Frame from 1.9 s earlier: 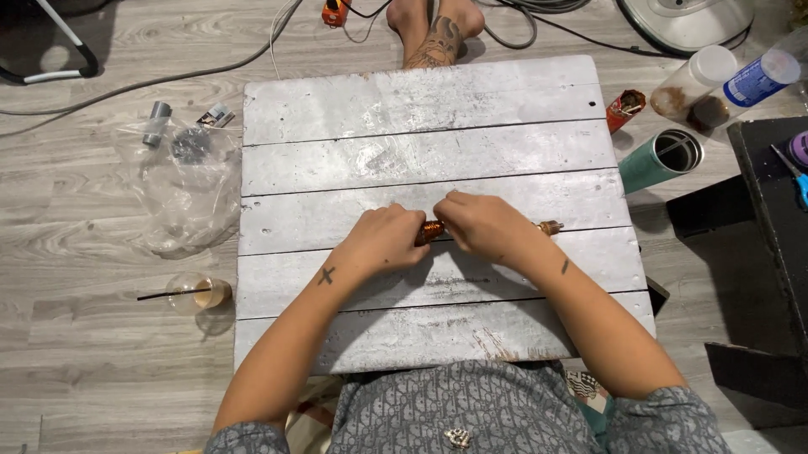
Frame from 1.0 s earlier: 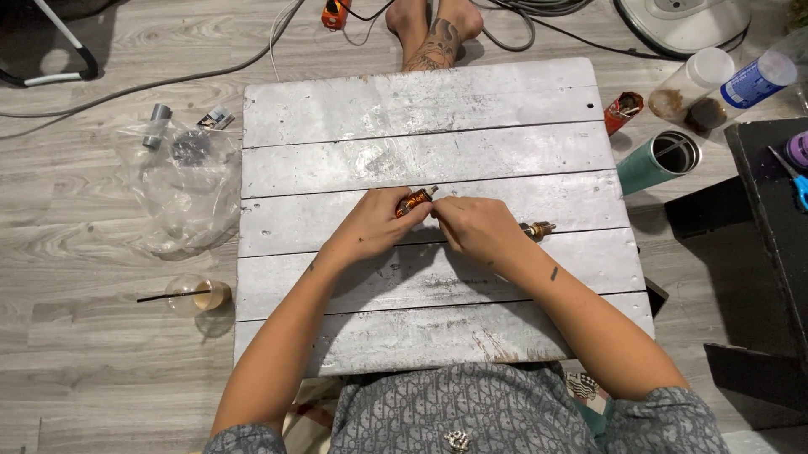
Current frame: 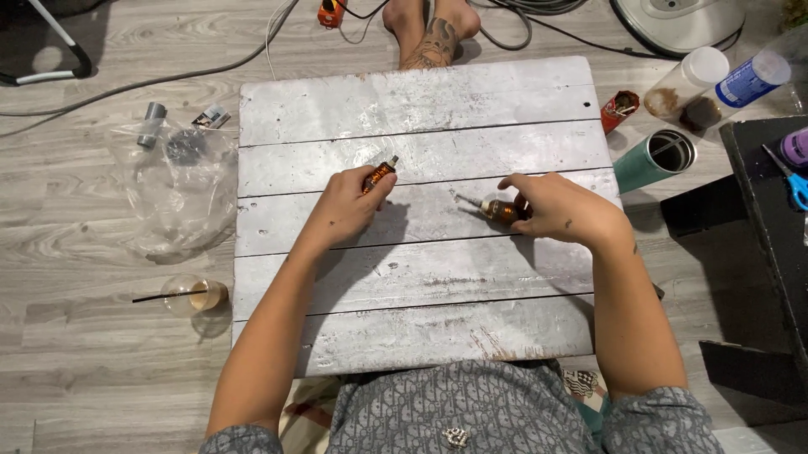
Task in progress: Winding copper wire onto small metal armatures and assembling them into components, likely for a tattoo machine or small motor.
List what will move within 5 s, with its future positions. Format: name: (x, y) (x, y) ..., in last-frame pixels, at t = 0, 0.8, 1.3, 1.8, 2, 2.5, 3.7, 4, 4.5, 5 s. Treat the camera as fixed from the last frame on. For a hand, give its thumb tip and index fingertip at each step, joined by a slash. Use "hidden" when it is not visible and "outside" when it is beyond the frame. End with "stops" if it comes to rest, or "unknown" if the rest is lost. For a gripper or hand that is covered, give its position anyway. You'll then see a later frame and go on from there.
armature with bright copper windings: (374, 180) (348, 168) (295, 153) (210, 147) (201, 149) (366, 195) (407, 224) (392, 220) (392, 210) (400, 219)
armature with dark windings and long shaft: (508, 212) (516, 190) (525, 187) (533, 184) (536, 183) (540, 227) stops
left hand: (395, 175)/(383, 206) (367, 158)/(360, 195) (291, 122)/(311, 152) (180, 111)/(215, 131) (179, 114)/(206, 139) (391, 189)/(380, 207) (412, 241)/(401, 233) (408, 231)/(404, 220) (406, 222)/(396, 216) (403, 230)/(391, 224)
right hand: (517, 228)/(507, 189) (522, 208)/(516, 165) (532, 203)/(526, 180) (544, 201)/(535, 167) (537, 204)/(528, 160) (408, 211)/(400, 177) (429, 225)/(426, 229) (431, 213)/(424, 217) (430, 227)/(434, 235) (422, 224)/(430, 228)

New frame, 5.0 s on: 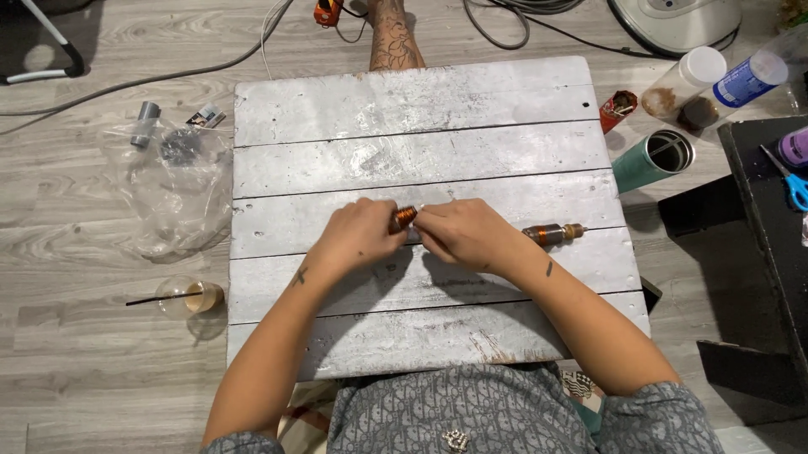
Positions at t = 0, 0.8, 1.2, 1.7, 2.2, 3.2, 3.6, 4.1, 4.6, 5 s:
armature with bright copper windings: (398, 222) (397, 218) (397, 235) (392, 209) (408, 246) (410, 230) (408, 212) (409, 210) (404, 201) (390, 191)
armature with dark windings and long shaft: (542, 236) (542, 236) (542, 236) (542, 236) (542, 236) (542, 236) (542, 236) (542, 236) (542, 236) (513, 230)
left hand: (401, 233)/(389, 227) (406, 227)/(395, 228) (412, 251)/(409, 249) (409, 219)/(393, 223) (414, 255)/(402, 252) (414, 243)/(396, 245) (425, 221)/(406, 228) (434, 207)/(416, 232) (427, 197)/(416, 226) (406, 173)/(401, 213)
right hand: (421, 227)/(428, 231) (425, 228)/(423, 237) (433, 201)/(424, 206) (427, 224)/(418, 227) (429, 216)/(426, 221) (432, 222)/(440, 231) (443, 220)/(448, 222) (459, 224)/(454, 226) (544, 248)/(520, 195) (525, 233)/(510, 224)

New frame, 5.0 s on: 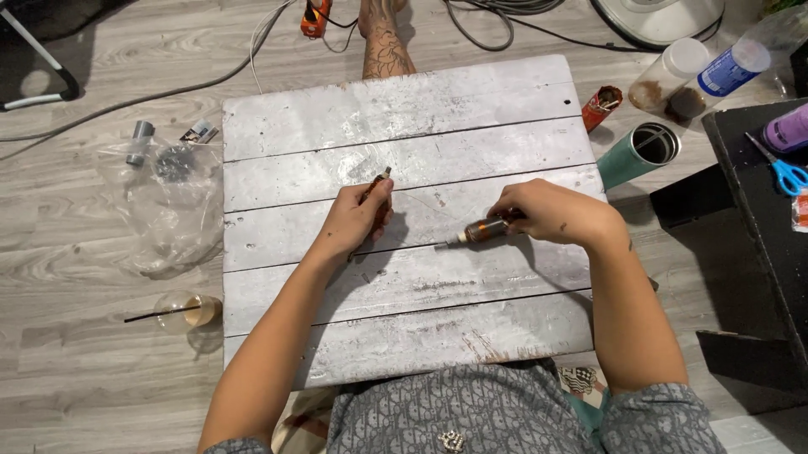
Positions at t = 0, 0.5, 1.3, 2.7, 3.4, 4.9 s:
armature with bright copper windings: (376, 195) (323, 191) (112, 186) (401, 253) (393, 254) (370, 218)
armature with dark windings and long shaft: (489, 228) (495, 187) (514, 175) (524, 203) stops
left hand: (391, 177)/(388, 217) (321, 145)/(335, 179) (52, 161)/(98, 168) (421, 266)/(405, 264) (404, 269)/(394, 269) (387, 227)/(374, 232)
right hand: (511, 232)/(497, 224) (510, 194)/(506, 187) (540, 179)/(527, 167) (418, 233)/(428, 242) (418, 219)/(407, 220) (395, 224)/(393, 236)

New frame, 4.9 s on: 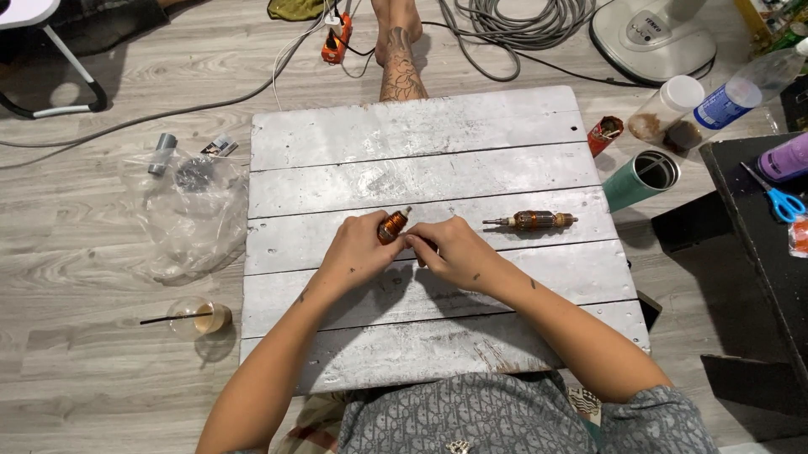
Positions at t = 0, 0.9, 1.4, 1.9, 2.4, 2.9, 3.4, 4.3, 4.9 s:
armature with bright copper windings: (388, 230) (385, 255) (396, 244) (371, 215) (370, 230) (389, 235) (397, 269) (400, 271) (397, 245)
left hand: (404, 239)/(391, 243) (406, 269)/(402, 267) (400, 258)/(385, 256) (379, 221)/(369, 226) (392, 236)/(389, 235) (400, 241)/(387, 243) (402, 281)/(392, 275) (406, 280)/(389, 284) (413, 250)/(407, 248)
right hand: (413, 236)/(409, 247) (420, 235)/(407, 246) (428, 239)/(429, 243) (413, 236)/(413, 245) (425, 220)/(418, 230) (418, 239)/(414, 242) (418, 234)/(416, 236) (424, 240)/(424, 245) (430, 231)/(424, 241)

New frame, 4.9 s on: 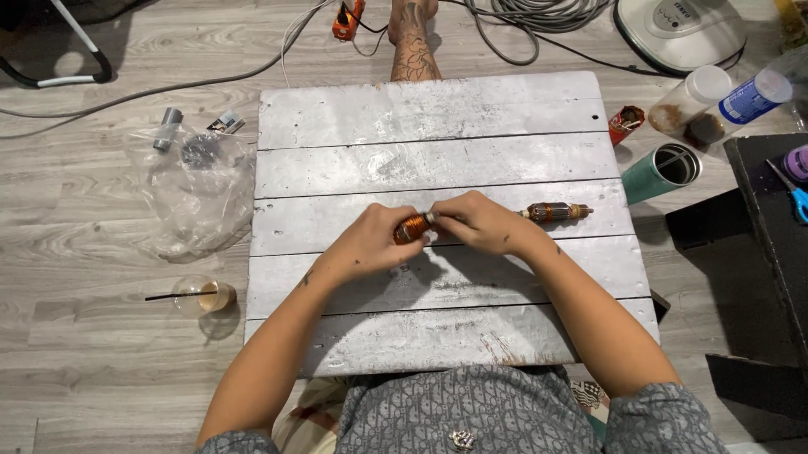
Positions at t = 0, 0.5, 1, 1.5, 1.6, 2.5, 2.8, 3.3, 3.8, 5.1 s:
armature with bright copper windings: (407, 231) (411, 241) (402, 219) (414, 233) (408, 220) (417, 244) (406, 218) (405, 254) (405, 225) (381, 214)
armature with dark windings and long shaft: (548, 212) (548, 212) (548, 212) (548, 212) (548, 212) (548, 212) (548, 212) (548, 212) (548, 212) (442, 212)
left hand: (424, 236)/(417, 233) (413, 256)/(397, 254) (417, 229)/(407, 232) (408, 248)/(401, 239) (410, 233)/(399, 225) (420, 262)/(407, 248) (415, 230)/(403, 227) (417, 264)/(409, 265) (418, 237)/(403, 235) (405, 215)/(394, 234)
right hand: (442, 217)/(435, 227) (433, 237)/(442, 244) (439, 223)/(438, 231) (432, 226)/(434, 231) (430, 227)/(433, 231) (437, 219)/(434, 222) (428, 230)/(423, 228) (434, 219)/(428, 221) (421, 239)/(418, 234) (479, 236)/(476, 222)

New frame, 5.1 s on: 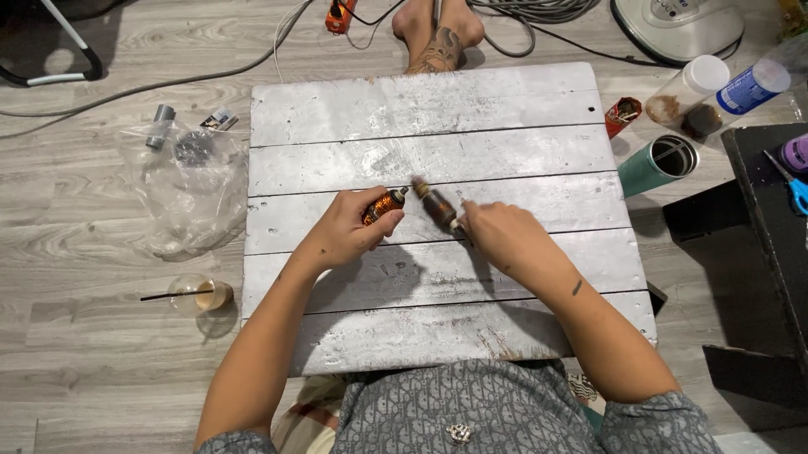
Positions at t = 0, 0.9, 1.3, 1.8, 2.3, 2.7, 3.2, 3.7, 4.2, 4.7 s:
armature with bright copper windings: (376, 211) (385, 222) (388, 260) (388, 257) (373, 228) (386, 233) (392, 236) (398, 251) (389, 221) (378, 203)
armature with dark windings and long shaft: (438, 208) (511, 205) stops
left hand: (400, 211)/(390, 231) (406, 225)/(395, 234) (400, 274)/(387, 274) (396, 270)/(399, 257) (388, 240)/(389, 233) (392, 251)/(384, 242) (402, 249)/(397, 243) (408, 264)/(395, 266) (402, 234)/(393, 233) (402, 204)/(394, 226)
right hand: (476, 231)/(473, 218) (412, 235)/(407, 243) (418, 216)/(414, 218) (421, 216)/(421, 221) (415, 238)/(406, 241) (418, 242)/(414, 248) (414, 234)/(414, 236) (411, 235)/(413, 236) (413, 232)/(412, 228) (417, 217)/(406, 198)

